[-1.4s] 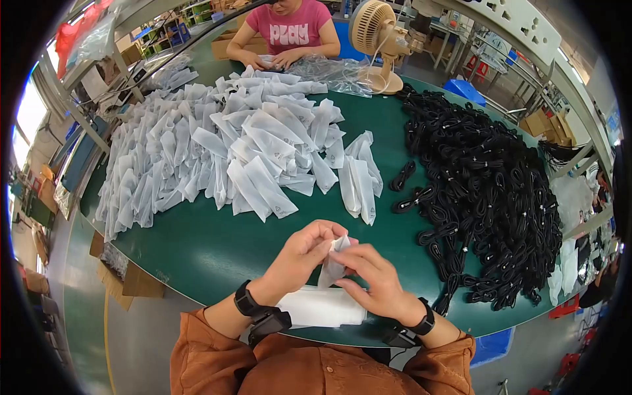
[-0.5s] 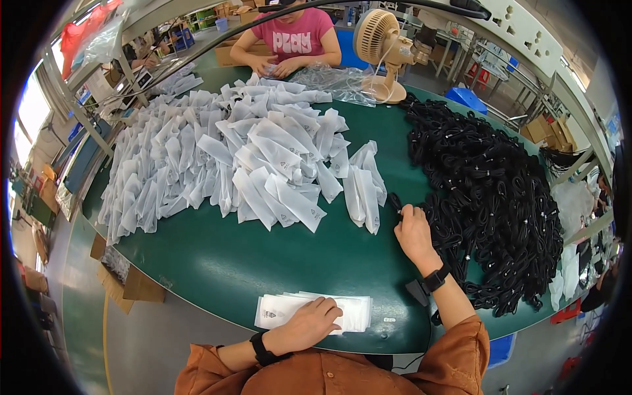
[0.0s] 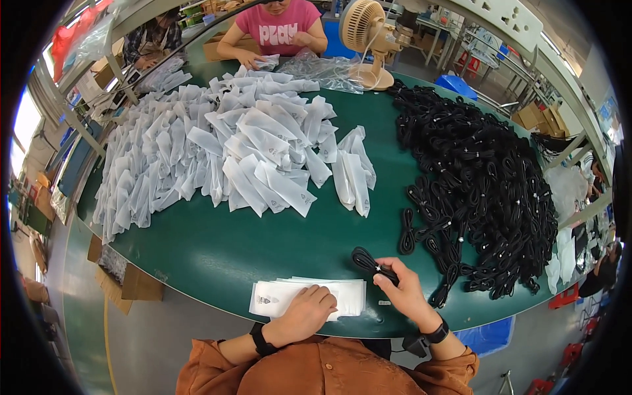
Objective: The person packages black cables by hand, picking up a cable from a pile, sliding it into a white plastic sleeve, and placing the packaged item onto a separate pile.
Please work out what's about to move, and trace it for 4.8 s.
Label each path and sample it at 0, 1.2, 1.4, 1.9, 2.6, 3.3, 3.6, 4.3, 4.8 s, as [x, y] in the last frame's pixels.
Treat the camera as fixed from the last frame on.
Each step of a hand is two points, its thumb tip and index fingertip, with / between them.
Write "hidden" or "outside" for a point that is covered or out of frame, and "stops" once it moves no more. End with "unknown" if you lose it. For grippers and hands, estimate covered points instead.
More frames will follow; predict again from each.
coiled black cable: [374, 266] [367, 290] [367, 295] [375, 278] hidden hidden hidden hidden hidden
white plastic sleeve: [304, 298] [299, 290] [299, 289] [306, 275] [313, 162] [309, 167] stops
coiled black cable: [407, 231] [407, 231] [407, 231] [407, 231] [407, 231] [387, 256] [367, 289] [364, 304] [350, 282]
white plastic sleeve: hidden hidden hidden hidden [319, 285] [305, 286] [305, 286] [315, 273] [303, 266]
left hand: [334, 313]/[333, 304] [328, 293]/[326, 289] [330, 295]/[330, 291] [342, 284]/[342, 282] [284, 183]/[284, 167] [329, 292]/[329, 288] [330, 287]/[327, 286] [335, 296]/[338, 293] [334, 278]/[336, 274]
right hand: [378, 276]/[376, 263] [372, 304]/[368, 287] [366, 309]/[362, 291] [370, 288]/[367, 274] [405, 232]/[407, 213] [390, 260]/[388, 241] [371, 295]/[368, 275] [364, 293]/[361, 296] [356, 283]/[355, 276]

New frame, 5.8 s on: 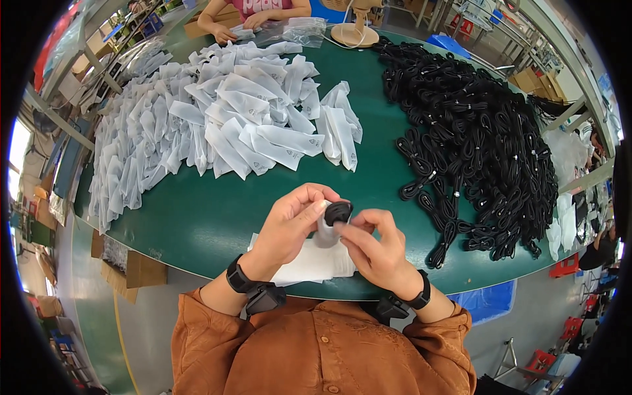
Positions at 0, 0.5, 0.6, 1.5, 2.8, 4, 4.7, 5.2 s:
white plastic sleeve: [328, 226] [347, 240] [348, 231] [259, 157] [259, 157] [259, 157] hidden hidden
coiled black cable: [441, 246] [441, 246] [441, 246] [431, 258] [356, 271] [329, 214] hidden hidden
white plastic sleeve: hidden [281, 256] [281, 256] [287, 261] [289, 265] [321, 226] [257, 156] [254, 180]
coiled black cable: hidden hidden hidden [420, 218] [420, 218] [420, 218] [421, 209] [383, 235]
left hand: [325, 202]/[326, 210] [362, 264]/[358, 220] [350, 247]/[338, 203] [321, 275]/[318, 269] [332, 272]/[335, 271] [322, 192]/[326, 197] [277, 186]/[269, 161] [329, 274]/[326, 262]
right hand: [352, 239]/[348, 231] [359, 242]/[363, 236] [374, 233]/[379, 228] [425, 263]/[436, 241] [350, 275]/[342, 261] [331, 225]/[326, 217] [420, 209]/[426, 199] [395, 246]/[398, 223]

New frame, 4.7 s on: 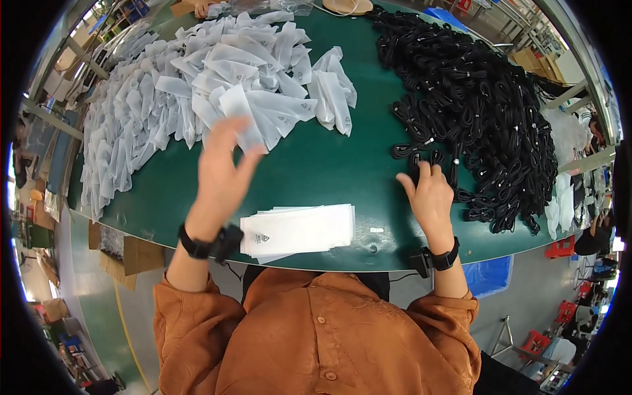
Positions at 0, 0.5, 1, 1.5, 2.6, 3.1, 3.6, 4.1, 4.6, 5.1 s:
white plastic sleeve: [242, 118] [238, 147] stops
coiled black cable: [416, 173] [378, 199] [358, 213] [350, 233] [352, 221] hidden hidden hidden hidden hidden
white plastic sleeve: [296, 231] [296, 231] [288, 236] [286, 236] [291, 231] [325, 199] [243, 117] stops
coiled black cable: [427, 173] [427, 173] [427, 173] [427, 173] [427, 173] [426, 178] [425, 181] [359, 233] [358, 252] [323, 219]
white plastic sleeve: hidden hidden hidden hidden hidden [290, 235] [290, 235] [288, 235] [299, 228] [306, 220]
left hand: [266, 151]/[256, 125] [324, 240]/[320, 228] [324, 233]/[320, 231] [317, 228]/[316, 227] [335, 219]/[332, 215] [295, 164]/[298, 162] [321, 240]/[318, 230] [316, 234]/[314, 232] [322, 243]/[324, 242] [301, 208]/[297, 201]
right hand: [415, 173]/[420, 163] [390, 211]/[392, 186] [374, 223]/[362, 205] [359, 241]/[353, 223] [347, 221]/[348, 209] [383, 193]/[380, 183] [429, 192]/[432, 178] [389, 237]/[371, 227] [369, 247]/[352, 247] [353, 227]/[337, 220]

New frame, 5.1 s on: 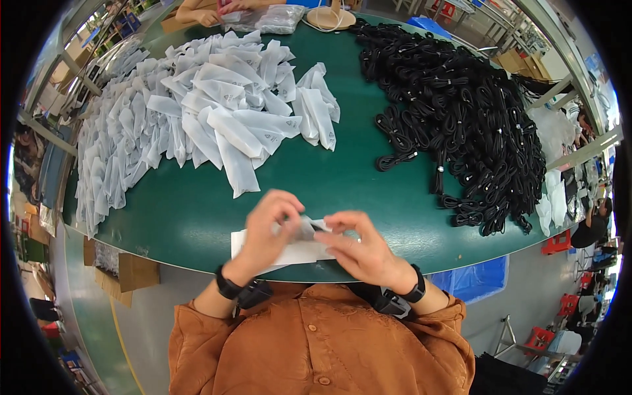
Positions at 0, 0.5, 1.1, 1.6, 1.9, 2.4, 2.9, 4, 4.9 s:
white plastic sleeve: [299, 230] [244, 150] [244, 150] [244, 150] [244, 150] [244, 150] hidden hidden hidden
coiled black cable: [395, 160] [388, 178] [342, 247] [338, 244] [319, 244] [309, 232] hidden hidden hidden
white plastic sleeve: hidden [285, 243] [283, 245] [288, 235] [314, 237] [312, 240] [252, 144] [240, 139] hidden
coiled black cable: hidden hidden [373, 146] [373, 146] [373, 146] [373, 146] [376, 140] [344, 257] hidden
white plastic sleeve: hidden hidden hidden hidden hidden hidden [288, 243] [288, 239] [277, 183]
left hand: [295, 219]/[291, 213] [310, 244]/[308, 233] [311, 242]/[310, 240] [309, 235]/[307, 232] [311, 230]/[308, 229] [310, 210]/[319, 212] [266, 196]/[259, 181] [315, 251]/[316, 250] [244, 164]/[250, 154]
right hand: [345, 236]/[329, 230] [400, 183]/[396, 172] [348, 250]/[343, 235] [341, 253]/[332, 239] [336, 249]/[330, 236] [333, 236]/[323, 235] [385, 153]/[383, 132] [345, 257]/[335, 241] [366, 216]/[367, 193]

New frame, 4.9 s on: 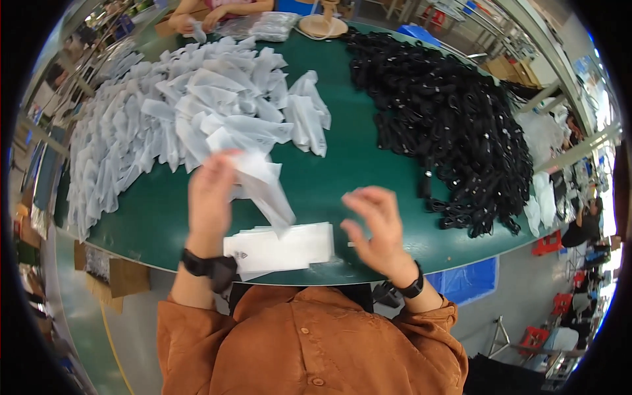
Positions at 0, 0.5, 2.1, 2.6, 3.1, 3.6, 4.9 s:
white plastic sleeve: [265, 190] [260, 168] stops
coiled black cable: hidden [408, 208] [326, 257] [334, 224] hidden hidden hidden
white plastic sleeve: [281, 248] [281, 248] [270, 242] [289, 238] [250, 143] [229, 142] [229, 142]
coiled black cable: hidden hidden [360, 208] [363, 210] [366, 213] [369, 216] [326, 252]
left hand: [233, 171]/[238, 161] [296, 258]/[295, 247] [298, 250]/[298, 247] [320, 215]/[314, 215] [249, 134]/[249, 135] [300, 263]/[297, 253] [297, 252]/[295, 250]
right hand: [352, 221]/[353, 198] [421, 194]/[431, 188] [336, 257]/[324, 248] [346, 231]/[342, 210] [365, 224]/[372, 207] [378, 229]/[376, 206] [320, 266]/[314, 251]

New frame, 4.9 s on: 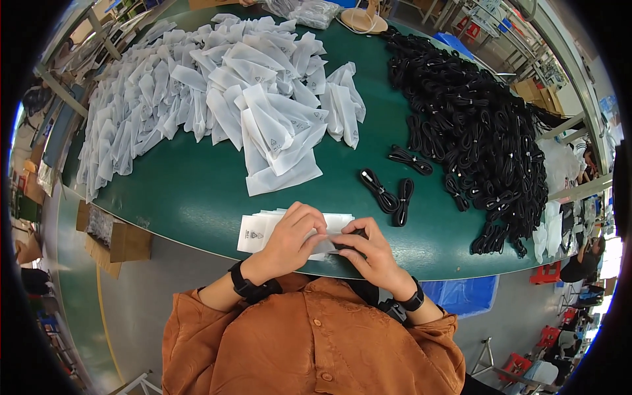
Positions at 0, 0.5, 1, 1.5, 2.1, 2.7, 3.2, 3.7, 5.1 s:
white plastic sleeve: [301, 232] [293, 152] [284, 165] [284, 165] [284, 165] hidden hidden hidden hidden
coiled black cable: [377, 190] [375, 189] [349, 223] [344, 248] [344, 233] hidden hidden hidden hidden
white plastic sleeve: hidden [297, 234] [288, 236] [287, 227] [311, 229] [294, 148] [280, 140] stops
coiled black cable: [403, 201] [403, 201] [403, 201] [403, 201] [403, 201] [403, 201] [369, 222] [352, 252] hidden
white plastic sleeve: hidden hidden hidden hidden hidden [297, 233] [286, 237] [286, 238] [303, 125]
coiled black cable: [409, 160] [409, 160] [409, 160] [409, 160] [409, 160] [409, 160] [409, 160] [409, 160] [364, 223]
left hand: [321, 235]/[320, 233] [281, 135]/[284, 126] [314, 242]/[312, 237] [317, 244]/[315, 243] [324, 224]/[321, 221] [270, 125]/[269, 116] [315, 240]/[315, 236] [321, 244]/[321, 242] [313, 241]/[309, 237]
right hand: [342, 252]/[339, 236] [376, 206]/[380, 185] [359, 234]/[357, 216] [348, 255]/[342, 239] [349, 240]/[350, 225] [383, 213]/[390, 190] [373, 234]/[377, 215] [351, 255]/[343, 242] [365, 234]/[372, 218]

